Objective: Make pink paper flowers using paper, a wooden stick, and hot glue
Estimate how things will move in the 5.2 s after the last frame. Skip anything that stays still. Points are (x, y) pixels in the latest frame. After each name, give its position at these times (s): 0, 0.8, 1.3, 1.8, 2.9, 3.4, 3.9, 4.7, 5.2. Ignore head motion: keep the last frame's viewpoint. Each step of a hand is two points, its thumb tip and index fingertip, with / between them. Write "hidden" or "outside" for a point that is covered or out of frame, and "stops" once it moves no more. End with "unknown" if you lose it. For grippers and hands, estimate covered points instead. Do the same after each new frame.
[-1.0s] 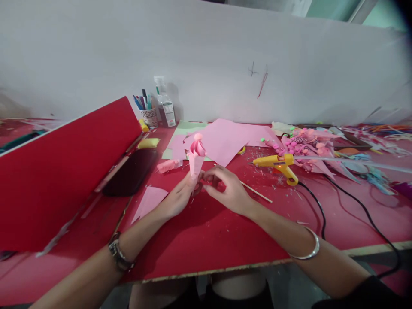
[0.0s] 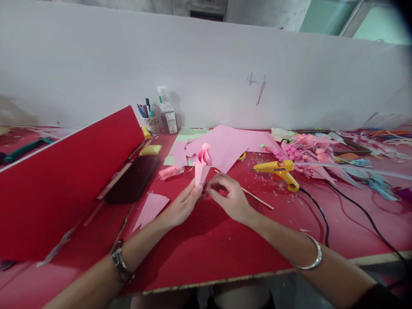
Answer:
pink paper cone flower: (202, 168) (207, 172) (207, 172) (209, 174) (203, 182) stops
left hand: (202, 183)/(207, 191) (205, 186)/(204, 190) (205, 186)/(204, 192) (207, 188)/(208, 188) (210, 194)/(209, 197) (210, 194)/(208, 195) (209, 192)/(207, 194) (206, 193)/(202, 198) (206, 194)/(204, 195)
right hand: (209, 190)/(207, 191) (216, 178)/(219, 181) (219, 176)/(217, 180) (221, 174)/(217, 174) (213, 186)/(211, 182) (222, 173)/(216, 171) (227, 169)/(227, 167) (217, 187)/(210, 184) (217, 187)/(210, 181)

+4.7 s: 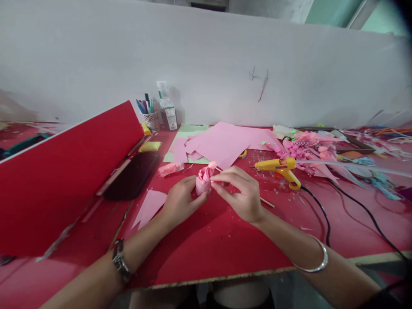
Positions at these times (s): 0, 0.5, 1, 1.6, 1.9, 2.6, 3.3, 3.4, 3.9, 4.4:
right hand: (217, 185)/(210, 182) (217, 184)/(210, 178) (221, 179)/(216, 180) (262, 201)/(259, 200) (261, 198)/(257, 206) (219, 179)/(217, 179) (218, 179)/(215, 178) (220, 178)/(216, 173) (218, 178)/(216, 179) (217, 179)/(216, 179)

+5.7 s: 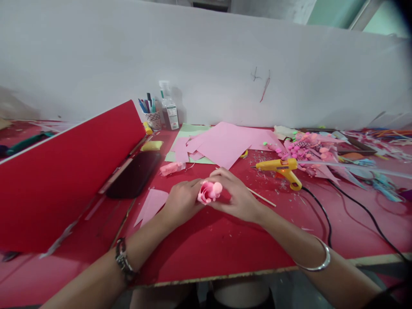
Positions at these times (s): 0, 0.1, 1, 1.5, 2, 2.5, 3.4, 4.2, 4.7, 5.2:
pink paper cone flower: (209, 191) (209, 191) (208, 175) (204, 179) (207, 182) (207, 181) (208, 178) (212, 178) (211, 180) (209, 180)
left hand: (207, 196)/(206, 192) (211, 203)/(208, 200) (212, 196)/(211, 201) (208, 195)/(208, 206) (211, 200)/(209, 211) (210, 195)/(206, 209) (210, 194)/(205, 208) (214, 195)/(210, 205) (214, 193)/(212, 197) (211, 189)/(212, 193)
right hand: (208, 205)/(203, 189) (210, 203)/(209, 194) (215, 193)/(205, 183) (208, 197)/(203, 191) (207, 199)/(204, 194) (214, 183)/(211, 183) (223, 172)/(217, 173) (228, 167)/(225, 166) (224, 171)/(221, 172) (227, 168)/(222, 164)

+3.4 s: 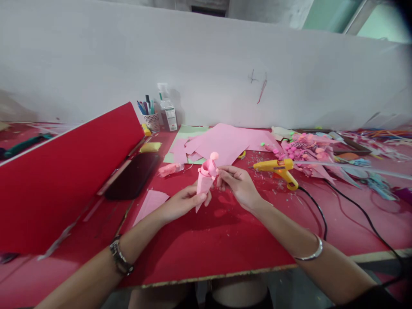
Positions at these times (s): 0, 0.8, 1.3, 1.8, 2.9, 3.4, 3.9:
left hand: (208, 194)/(203, 208) (212, 195)/(208, 206) (212, 194)/(210, 197) (209, 189)/(210, 193) (207, 191)/(208, 189) stops
right hand: (220, 172)/(214, 174) (225, 167)/(223, 167) (222, 171)/(219, 173) (224, 169)/(220, 165) (219, 179)/(210, 174) (219, 178)/(210, 173) (223, 174)/(213, 170)

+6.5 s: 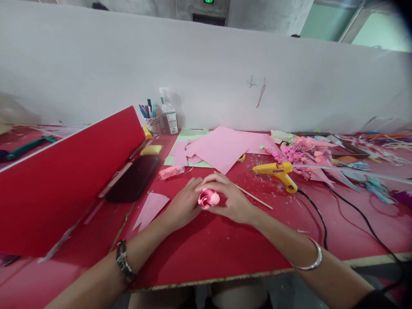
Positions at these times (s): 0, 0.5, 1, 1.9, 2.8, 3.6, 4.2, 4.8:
pink paper cone flower: (208, 198) (208, 197) (207, 185) (210, 189) (203, 187) (192, 180) (197, 184) (199, 184)
left hand: (206, 199)/(209, 198) (208, 200)/(209, 201) (213, 204)/(214, 199) (209, 202)/(213, 198) (212, 202)/(215, 199) (207, 197)/(205, 201) (210, 203)/(209, 208) (209, 206)/(208, 212)
right hand: (204, 210)/(197, 195) (205, 207)/(201, 195) (203, 199)/(206, 192) (200, 201)/(205, 195) (202, 205)/(201, 192) (206, 197)/(202, 196) (209, 198)/(202, 195) (215, 180)/(214, 182)

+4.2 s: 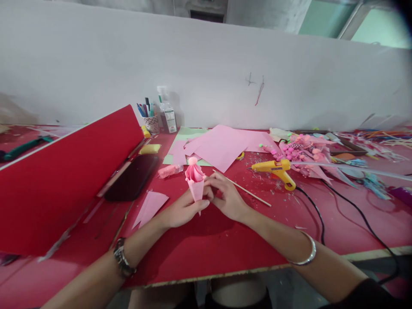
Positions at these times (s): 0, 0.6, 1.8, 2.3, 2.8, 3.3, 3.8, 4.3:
pink paper cone flower: (196, 182) (198, 183) (195, 182) (196, 182) (192, 181) (191, 182) (184, 180) (194, 183)
left hand: (208, 201)/(208, 206) (208, 203)/(207, 210) (208, 199)/(207, 207) (209, 199)/(207, 208) (208, 197)/(209, 205) (207, 198)/(210, 203) (207, 193)/(209, 200) (210, 197)/(204, 211)
right hand: (208, 196)/(201, 193) (214, 178)/(213, 180) (211, 183)/(209, 179) (211, 186)/(205, 185) (213, 185)/(205, 184) (211, 187)/(202, 185) (212, 185)/(207, 185) (213, 181)/(207, 180)

